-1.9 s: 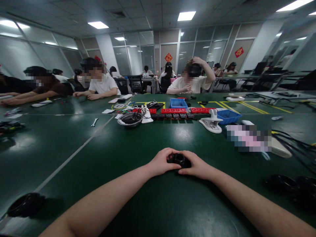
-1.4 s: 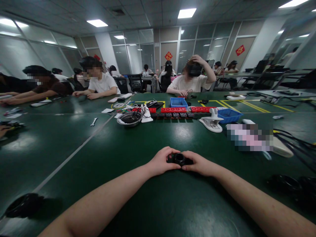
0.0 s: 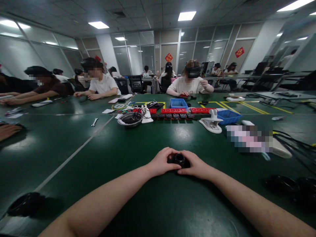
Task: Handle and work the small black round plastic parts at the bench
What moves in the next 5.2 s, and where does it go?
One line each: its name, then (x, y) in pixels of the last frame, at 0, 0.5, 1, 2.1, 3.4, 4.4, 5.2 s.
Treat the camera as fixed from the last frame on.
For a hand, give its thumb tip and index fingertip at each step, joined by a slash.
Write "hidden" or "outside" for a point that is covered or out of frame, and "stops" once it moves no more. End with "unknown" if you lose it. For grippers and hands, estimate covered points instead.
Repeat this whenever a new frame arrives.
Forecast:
right hand: (179, 173)/(175, 156) (182, 170)/(179, 163) (181, 173)/(182, 163) (183, 171)/(178, 162) (180, 172)/(176, 159) (183, 170)/(180, 162) (181, 172)/(178, 159)

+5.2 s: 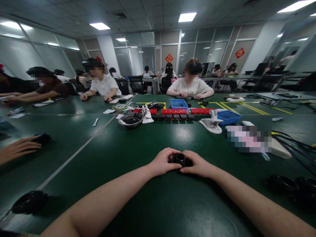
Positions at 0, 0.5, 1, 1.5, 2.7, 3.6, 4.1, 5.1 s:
right hand: (181, 172)/(178, 159) (182, 169)/(180, 162) (179, 169)/(184, 162) (181, 171)/(179, 162) (180, 173)/(177, 159) (183, 170)/(178, 161) (181, 170)/(183, 162) (182, 170)/(177, 160)

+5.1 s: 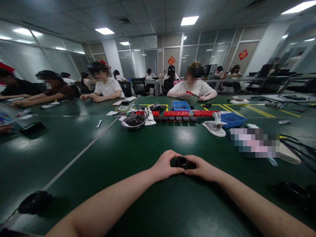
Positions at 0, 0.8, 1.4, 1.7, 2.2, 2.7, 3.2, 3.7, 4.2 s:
right hand: (185, 174)/(179, 164) (184, 172)/(180, 164) (178, 171)/(182, 163) (184, 175)/(179, 164) (185, 173)/(179, 164) (184, 174)/(182, 165) (178, 169)/(184, 164) (186, 174)/(181, 166) (185, 173)/(181, 166)

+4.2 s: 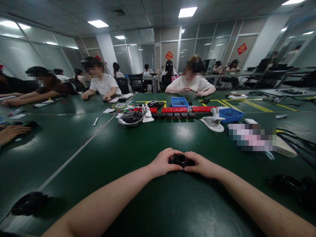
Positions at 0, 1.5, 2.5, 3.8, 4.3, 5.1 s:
right hand: (184, 170)/(179, 162) (184, 169)/(177, 159) (178, 165)/(182, 159) (183, 172)/(180, 160) (177, 165)/(182, 159) (184, 169)/(179, 162)

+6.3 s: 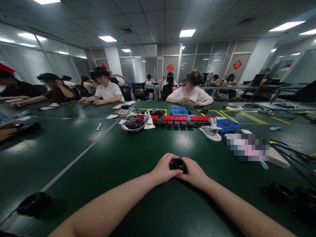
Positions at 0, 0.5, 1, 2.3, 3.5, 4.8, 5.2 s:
right hand: (177, 175)/(179, 166) (183, 176)/(178, 168) (183, 176)/(178, 168) (182, 178)/(179, 169) (179, 177)/(184, 169) (183, 176)/(179, 169) (183, 176)/(179, 169)

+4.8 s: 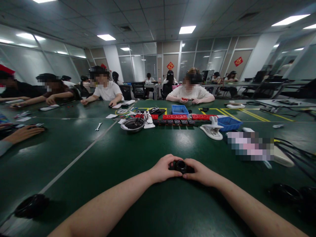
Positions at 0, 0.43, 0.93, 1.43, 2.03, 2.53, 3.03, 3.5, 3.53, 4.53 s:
right hand: (184, 177)/(179, 169) (184, 177)/(180, 169) (181, 176)/(186, 169) (181, 179)/(180, 168) (184, 176)/(181, 171) (183, 176)/(181, 171) (183, 176)/(179, 170) (180, 176)/(182, 167) (179, 175)/(182, 167) (182, 178)/(179, 169)

